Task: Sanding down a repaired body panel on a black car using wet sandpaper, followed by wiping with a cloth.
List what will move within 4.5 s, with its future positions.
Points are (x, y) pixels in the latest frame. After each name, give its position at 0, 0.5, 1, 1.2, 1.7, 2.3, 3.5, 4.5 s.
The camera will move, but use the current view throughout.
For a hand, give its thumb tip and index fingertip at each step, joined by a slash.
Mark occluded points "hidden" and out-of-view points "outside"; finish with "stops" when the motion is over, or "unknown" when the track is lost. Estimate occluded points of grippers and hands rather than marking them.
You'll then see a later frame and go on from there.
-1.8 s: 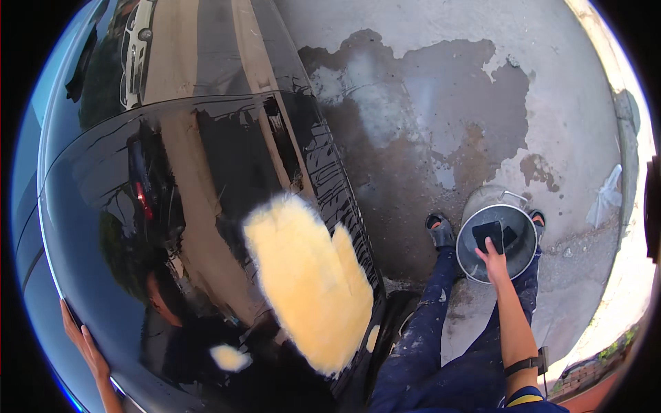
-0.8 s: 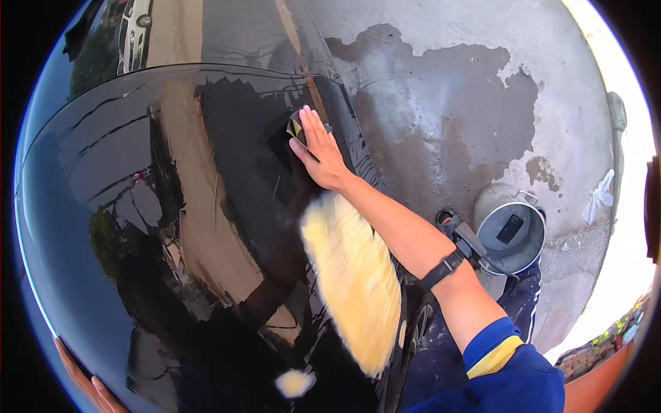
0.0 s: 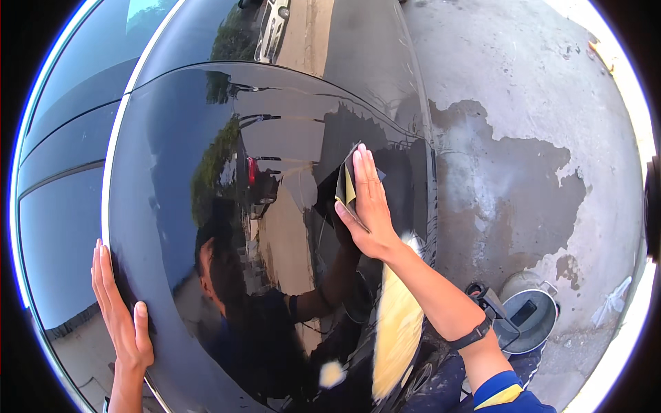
folded black sandpaper: (349, 184) (274, 323) (204, 154) (217, 272) (236, 271) (233, 316) (504, 312) (364, 258)
right hand: (328, 230)/(351, 172) (275, 315)/(253, 258) (211, 192)/(184, 119) (215, 263)/(185, 194) (234, 270)/(214, 200) (242, 338)/(222, 284) (501, 316)/(505, 303) (359, 287)/(374, 251)

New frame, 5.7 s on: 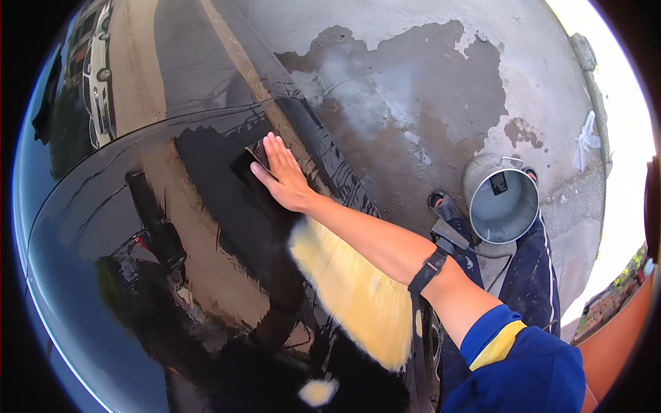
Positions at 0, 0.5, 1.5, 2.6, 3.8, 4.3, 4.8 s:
folded black sandpaper: (260, 157) (230, 328) (496, 216) (366, 408) (469, 349) (525, 311) outside
right hand: (243, 187)/(256, 146) (233, 327)/(206, 267) (494, 224)/(488, 210) outside/(360, 403) (472, 356)/(465, 344) (526, 320)/(525, 306) outside

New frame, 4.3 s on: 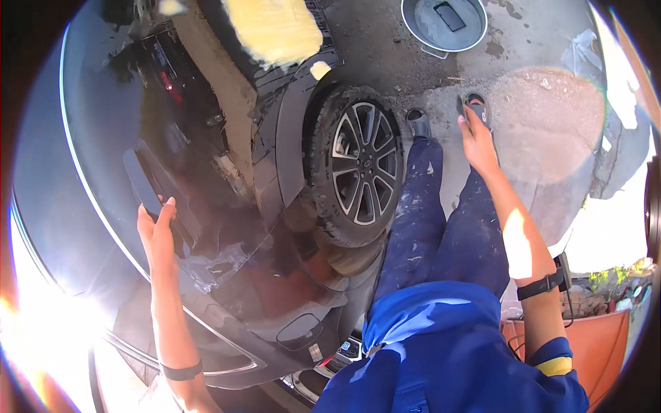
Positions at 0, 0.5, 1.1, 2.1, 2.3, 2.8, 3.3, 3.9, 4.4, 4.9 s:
folded black sandpaper: (462, 108) (284, 236) (280, 236) (280, 228) (280, 226) (294, 194) (290, 201) (286, 228) (279, 241) (440, 67)
left hand: (170, 196)/(164, 196) (158, 190)/(152, 164) (152, 183)/(153, 170) (155, 176)/(156, 169) (154, 176)/(156, 170) (153, 170)/(154, 168) (157, 169)/(156, 167) (153, 166)/(156, 163) (148, 181)/(150, 173) (164, 197)/(157, 188)
right hand: (462, 118)/(464, 106) (291, 256)/(287, 202) (286, 270)/(281, 207) (287, 255)/(288, 191) (283, 265)/(285, 202) (284, 229)/(300, 175) (279, 241)/(289, 187) (298, 224)/(298, 172) (297, 240)/(286, 195) (446, 79)/(440, 53)

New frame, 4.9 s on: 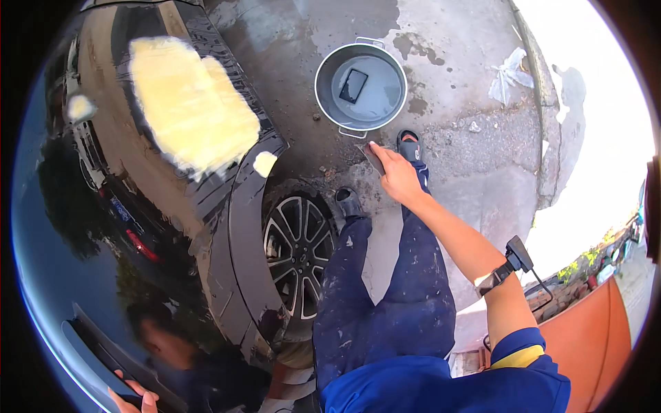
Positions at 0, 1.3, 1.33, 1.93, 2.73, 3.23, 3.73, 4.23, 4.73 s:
folded black sandpaper: (373, 159) (276, 365) (278, 371) outside outside outside outside outside outside
left hand: (143, 393)/(124, 371) (144, 393)/(129, 380) (145, 391)/(131, 379) (140, 378)/(129, 376) (141, 381)/(128, 361) (131, 363)/(126, 358) (128, 369)/(122, 356) (125, 361)/(122, 358) (108, 363)/(109, 361)
right hand: (380, 171)/(371, 143) (286, 378)/(266, 342) (283, 390)/(267, 353) outside outside outside (251, 409)/outside outside outside

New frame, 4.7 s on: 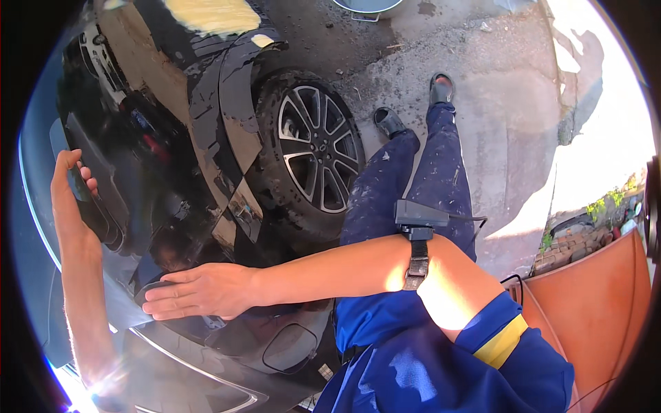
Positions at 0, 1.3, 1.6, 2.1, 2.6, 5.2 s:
folded black sandpaper: (160, 294) (222, 209) (231, 210) (213, 262) (421, 102) outside
left hand: (78, 144)/(81, 159) (83, 141)/(84, 157) (92, 137)/(92, 153) (100, 146)/(95, 159) (101, 151)/(83, 162) (183, 411)/(194, 408)
right hand: (205, 309)/(152, 316) (223, 242)/(228, 166) (241, 242)/(230, 169) (244, 260)/(185, 251) (423, 116)/(419, 77) outside/(398, 0)

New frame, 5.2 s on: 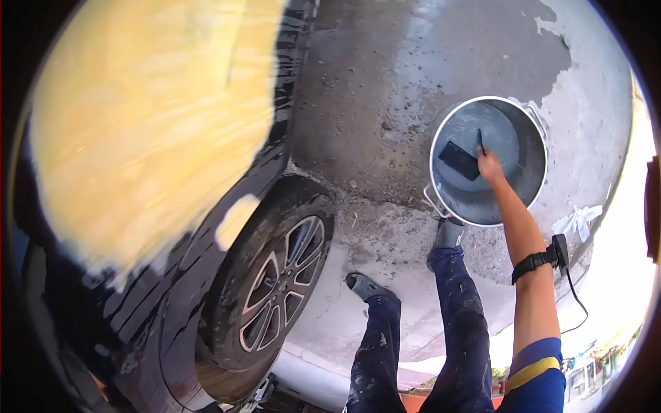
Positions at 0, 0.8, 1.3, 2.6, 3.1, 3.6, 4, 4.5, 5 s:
folded black sandpaper: (481, 142) (570, 248) (534, 287) (476, 145) (429, 323) outside outside outside outside
black car door with yellow filler patch: (93, 114) (93, 114) hidden hidden (48, 284) hidden hidden hidden hidden
right hand: (479, 149)/(482, 150) (564, 272)/(568, 249) (520, 308)/(530, 279) (477, 157)/(483, 145) (419, 343)/(425, 311) outside outside outside unknown

